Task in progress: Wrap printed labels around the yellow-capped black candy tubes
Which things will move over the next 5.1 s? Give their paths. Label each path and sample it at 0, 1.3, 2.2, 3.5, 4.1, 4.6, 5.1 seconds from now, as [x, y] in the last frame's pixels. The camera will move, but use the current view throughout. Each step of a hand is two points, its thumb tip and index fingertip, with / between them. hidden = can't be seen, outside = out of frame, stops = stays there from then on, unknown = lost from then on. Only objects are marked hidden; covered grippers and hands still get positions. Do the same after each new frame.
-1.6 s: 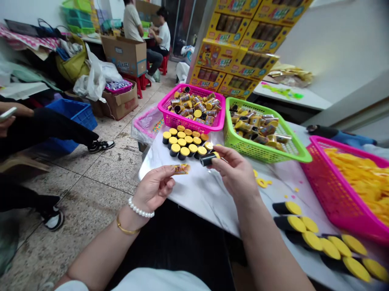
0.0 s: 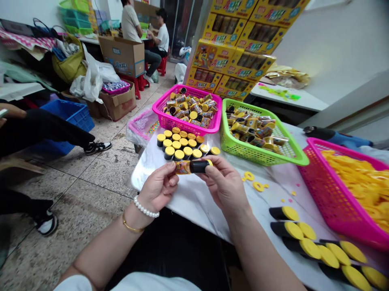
black tube with yellow cap: [201, 166] [181, 173] [179, 179] hidden hidden hidden hidden
yellow printed label sleeve: [183, 167] [178, 172] [177, 176] hidden hidden hidden hidden
yellow printed label sleeve: hidden hidden hidden [234, 195] [189, 196] [150, 209] hidden
left hand: [177, 163]/[173, 168] [188, 180]/[187, 167] [182, 171]/[179, 179] [184, 178]/[182, 173] [193, 191]/[188, 191] [151, 207]/[150, 199] unknown
right hand: [205, 165]/[204, 160] [189, 180]/[186, 168] [182, 185]/[181, 176] [240, 197]/[237, 198] [193, 197]/[195, 185] [185, 200]/[184, 195] [180, 201]/[180, 196]

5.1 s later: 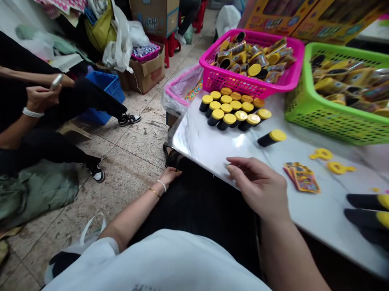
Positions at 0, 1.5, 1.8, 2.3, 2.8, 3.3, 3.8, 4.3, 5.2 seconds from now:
black tube with yellow cap: [272, 138] [272, 138] [272, 138] [272, 138] [272, 138] [269, 138] [258, 152] [260, 151] [233, 165]
yellow printed label sleeve: hidden [221, 179] [220, 169] [225, 169] [217, 164] [219, 166] [236, 145] [238, 147] [231, 164]
right hand: [229, 166]/[228, 162] [228, 170]/[226, 173] [221, 167]/[223, 175] [228, 171]/[225, 179] [220, 172]/[218, 182] [267, 141]/[271, 143] [276, 152]/[270, 144] [278, 145]/[270, 146] [247, 171]/[249, 155]

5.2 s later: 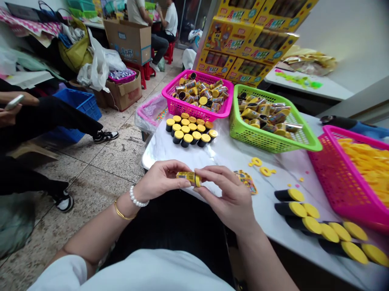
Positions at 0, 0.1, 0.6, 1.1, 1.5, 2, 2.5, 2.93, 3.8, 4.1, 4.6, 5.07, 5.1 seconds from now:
black tube with yellow cap: [190, 179] [193, 176] [197, 179] [199, 177] [199, 181] [198, 181] [221, 151] hidden hidden hidden hidden hidden hidden
yellow printed label sleeve: [186, 178] [189, 175] [194, 178] [197, 176] [197, 179] [197, 179] [219, 150] hidden hidden hidden hidden hidden hidden
yellow printed label sleeve: hidden hidden hidden hidden hidden hidden hidden hidden [187, 171] [189, 166] [187, 165] [206, 167] [211, 169]
stack of printed labels: [246, 181] [246, 181] [246, 181] [246, 181] [246, 181] [246, 181] [246, 181] [246, 181] [246, 181] [241, 180] [226, 173] [234, 184] [237, 187]
left hand: [194, 183]/[192, 172] [196, 183]/[194, 172] [199, 182]/[202, 169] [204, 168]/[198, 173] [202, 164]/[196, 181] [201, 162]/[198, 183] [197, 160]/[198, 170] [196, 171]/[192, 172] [195, 169]/[185, 172] [192, 158]/[184, 165] [188, 160]/[183, 164] [204, 165]/[202, 170] [208, 166]/[207, 171]
right hand: [199, 183]/[196, 170] [200, 183]/[198, 169] [202, 187]/[206, 175] [204, 185]/[203, 172] [205, 184]/[207, 177] [201, 185]/[204, 183] [227, 152]/[226, 145] [246, 169]/[243, 168] [192, 175]/[195, 163] [230, 179]/[247, 167] [217, 180]/[227, 164] [228, 185]/[225, 175] [230, 186]/[226, 177]

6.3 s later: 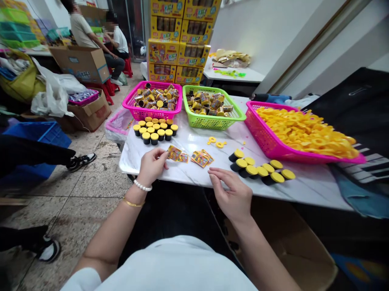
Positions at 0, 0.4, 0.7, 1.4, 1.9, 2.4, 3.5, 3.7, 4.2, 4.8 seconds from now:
black tube with yellow cap: [174, 129] [174, 129] [174, 129] [174, 129] [174, 129] [174, 129] [157, 160] [155, 162] [155, 171] [169, 147]
yellow printed label sleeve: [174, 153] [171, 167] [159, 172] [140, 176] [152, 185] [154, 180] [150, 165] [151, 163] [154, 171] [166, 146]
left hand: [171, 152]/[171, 157] [164, 164]/[162, 168] [148, 171]/[152, 176] [137, 178]/[138, 179] [145, 182]/[149, 185] [149, 177]/[151, 177] [146, 163]/[147, 165] [143, 164]/[144, 163] [161, 176]/[160, 167] [177, 138]/[173, 146]
right hand: [212, 174]/[207, 173] [170, 162]/[173, 170] [162, 164]/[165, 176] [144, 177]/[145, 183] [180, 159]/[180, 160] [177, 131]/[174, 126] [157, 161]/[162, 156] [158, 165]/[161, 157] [167, 176]/[159, 169] [175, 155]/[173, 143]

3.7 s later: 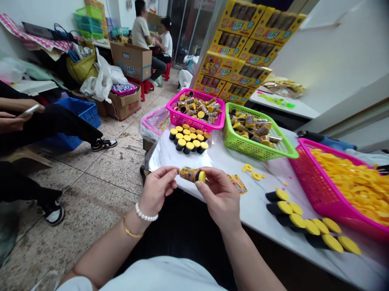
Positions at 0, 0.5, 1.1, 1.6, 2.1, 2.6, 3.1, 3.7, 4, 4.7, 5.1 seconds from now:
black tube with yellow cap: [196, 175] [192, 184] [217, 166] [248, 148] [242, 153] [239, 154] hidden hidden hidden hidden hidden
yellow printed label sleeve: [188, 174] [189, 183] [214, 163] [244, 148] [240, 152] [238, 154] hidden hidden hidden hidden hidden
yellow printed label sleeve: [212, 175] [212, 175] [212, 175] [212, 175] [212, 175] [212, 175] [212, 175] [240, 152] [234, 143] [236, 148] [225, 147]
left hand: [180, 171]/[177, 169] [197, 192]/[195, 181] [235, 160]/[218, 164] [258, 144]/[245, 146] [252, 140]/[234, 154] [244, 142]/[232, 158] [240, 133]/[228, 140] [242, 145]/[230, 146] [235, 132]/[226, 140] [242, 136]/[231, 146] [232, 141]/[220, 147]
right hand: [198, 179]/[202, 171] [201, 193]/[198, 183] [219, 175]/[223, 162] [253, 150]/[248, 146] [244, 156]/[245, 153] [240, 157]/[242, 150] [224, 164]/[221, 161] [240, 151]/[243, 154] [242, 139]/[251, 137] [245, 145]/[255, 145] [228, 154]/[239, 148]

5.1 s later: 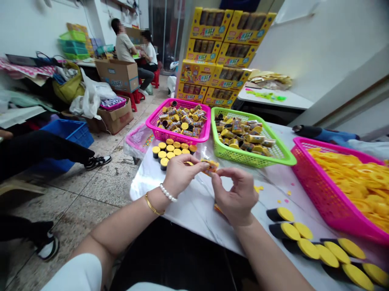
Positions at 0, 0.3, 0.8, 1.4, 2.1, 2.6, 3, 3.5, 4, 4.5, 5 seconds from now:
black tube with yellow cap: [189, 163] [189, 163] [189, 163] [189, 163] [198, 157] [192, 164] [195, 166] [196, 167] [192, 170] [173, 177] [176, 172]
yellow printed label sleeve: [209, 166] [177, 185] [167, 182] [163, 187] [171, 173] [178, 167] [181, 167] [178, 167] [179, 170] [169, 176] [173, 172]
left hand: [211, 163]/[201, 169] [176, 185]/[168, 186] [163, 189]/[162, 186] [160, 189]/[157, 187] [167, 173]/[165, 174] [177, 165]/[172, 166] [177, 164]/[172, 166] [174, 163]/[171, 166] [177, 166]/[174, 170] [172, 178]/[170, 174] [181, 180]/[175, 172]
right hand: [212, 175]/[221, 170] [187, 188]/[186, 188] [174, 188]/[174, 189] [170, 191]/[170, 191] [195, 163]/[199, 153] [192, 167]/[195, 160] [190, 169]/[193, 163] [195, 168]/[196, 163] [186, 173]/[193, 167] [177, 185]/[174, 172] [180, 176]/[180, 175]

